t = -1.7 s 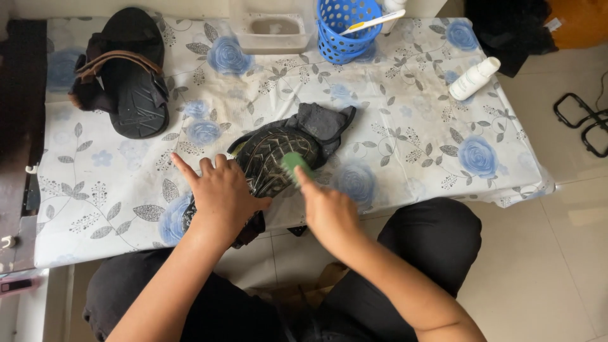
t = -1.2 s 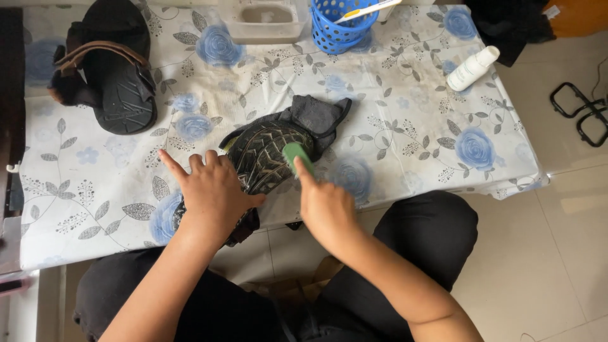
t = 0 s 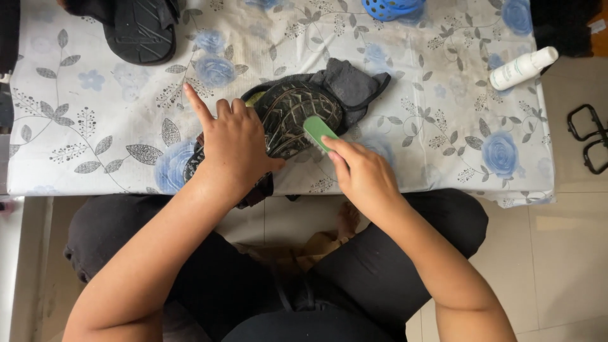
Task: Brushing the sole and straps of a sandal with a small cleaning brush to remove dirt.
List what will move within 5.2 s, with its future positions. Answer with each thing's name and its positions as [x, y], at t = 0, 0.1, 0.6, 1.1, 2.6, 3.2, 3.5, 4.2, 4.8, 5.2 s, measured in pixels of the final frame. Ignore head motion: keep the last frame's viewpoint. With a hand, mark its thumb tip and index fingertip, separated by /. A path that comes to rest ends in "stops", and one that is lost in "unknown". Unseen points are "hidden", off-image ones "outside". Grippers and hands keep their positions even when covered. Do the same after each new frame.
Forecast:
green cleaning brush: [322, 135] [305, 110] [315, 133] [312, 146] [270, 115] [285, 141] [309, 113] [326, 99] [329, 132] [331, 113]
right hand: [332, 156]/[320, 142] [314, 131]/[303, 118] [325, 155]/[314, 141] [322, 173]/[311, 157] [286, 140]/[271, 126] [302, 167]/[286, 153] [321, 135]/[309, 117] [330, 124]/[328, 101] [336, 169]/[329, 134] [336, 140]/[331, 117]

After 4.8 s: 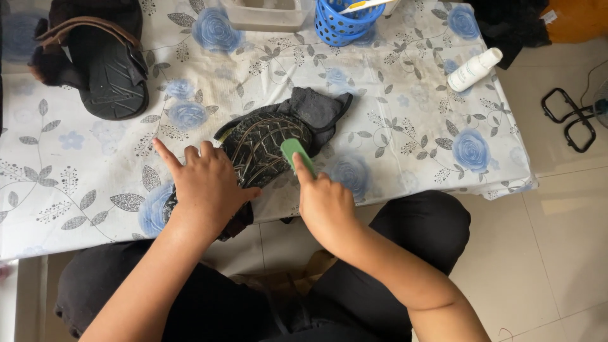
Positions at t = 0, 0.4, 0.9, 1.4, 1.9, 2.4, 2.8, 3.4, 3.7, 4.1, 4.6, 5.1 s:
green cleaning brush: [297, 157] [298, 139] [274, 128] [313, 128] [309, 119] [289, 137] [291, 131] [263, 150] [269, 136] [277, 126] [273, 142] [263, 156]
right hand: [309, 190]/[298, 159] [305, 163]/[299, 142] [282, 150]/[274, 140] [319, 115]/[327, 126] [308, 112]/[326, 107] [287, 127]/[307, 130] [291, 122]/[311, 129] [263, 142]/[286, 142] [270, 126]/[290, 132] [277, 122]/[299, 126] [274, 136]/[295, 138] [264, 151]/[286, 150]

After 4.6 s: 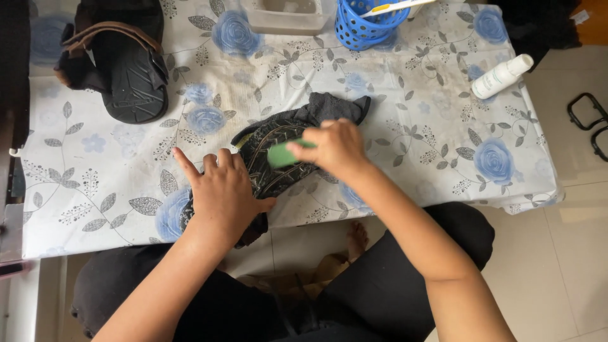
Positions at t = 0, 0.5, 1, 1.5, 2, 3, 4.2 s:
green cleaning brush: [287, 153] [276, 167] [270, 187] [271, 170] [261, 147] [263, 127] [321, 132]
right hand: [288, 147]/[310, 150] [277, 163]/[299, 162] [272, 185]/[297, 181] [273, 165]/[298, 163] [257, 143]/[282, 135] [260, 124]/[285, 116] [323, 134]/[347, 135]

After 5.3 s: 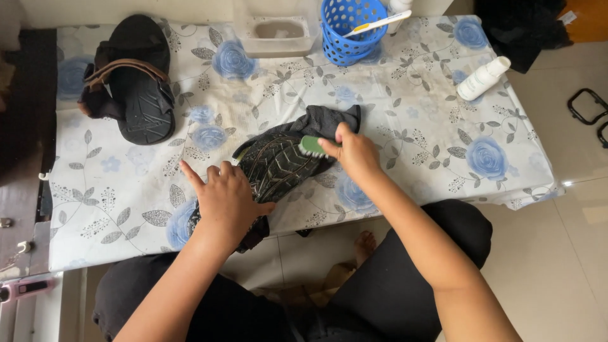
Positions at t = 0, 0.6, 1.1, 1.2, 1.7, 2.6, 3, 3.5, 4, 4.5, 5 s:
green cleaning brush: [316, 146] [298, 164] [285, 170] [278, 181] [270, 147] [296, 145] [304, 172] [302, 176] [292, 159] [272, 152] [255, 157]
right hand: [316, 144]/[338, 143] [298, 163]/[317, 162] [284, 170]/[303, 165] [277, 183]/[298, 175] [272, 145]/[295, 143] [294, 145]/[319, 146] [308, 174]/[329, 172] [308, 176]/[324, 180] [298, 161]/[311, 165] [277, 146]/[288, 145] [257, 150]/[276, 153]

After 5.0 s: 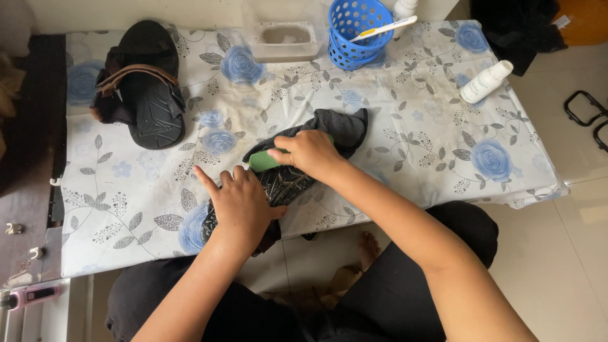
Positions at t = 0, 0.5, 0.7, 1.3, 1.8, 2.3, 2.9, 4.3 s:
green cleaning brush: [267, 160] [267, 156] [302, 139] [319, 134] [285, 139] [285, 154] [318, 155] [281, 191]
left hand: [290, 217]/[244, 187] [283, 215]/[245, 187] [286, 217]/[244, 186] [288, 216]/[245, 186] [287, 217]/[243, 188] [294, 217]/[240, 193] [278, 213]/[243, 190] [277, 230]/[231, 184]
right hand: [270, 153]/[288, 156] [268, 150]/[286, 156] [305, 133]/[318, 137] [322, 130]/[335, 134] [289, 135]/[303, 139] [291, 152]/[305, 155] [324, 152]/[339, 163] [287, 188]/[309, 197]

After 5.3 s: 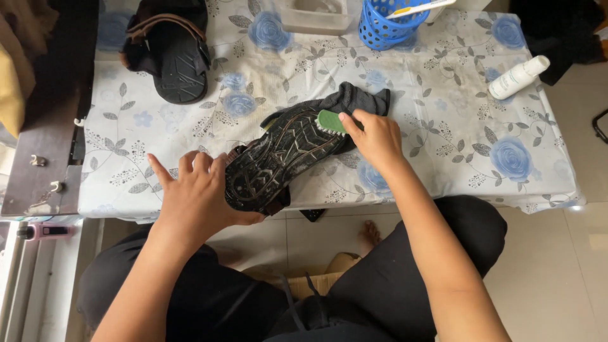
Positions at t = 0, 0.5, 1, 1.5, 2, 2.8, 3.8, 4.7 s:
green cleaning brush: [335, 123] [254, 149] [273, 130] [311, 143] [298, 156] [320, 144] [302, 157] [327, 124]
left hand: [263, 221]/[221, 159] [250, 216]/[220, 169] [250, 213]/[222, 167] [252, 214]/[223, 165] [256, 212]/[227, 162] stops
right hand: [342, 117]/[356, 134] [250, 141]/[271, 140] [267, 129]/[289, 133] [312, 142]/[335, 143] [295, 159]/[319, 157] [326, 130]/[343, 136] [319, 130]/[329, 148] [348, 107]/[353, 125]

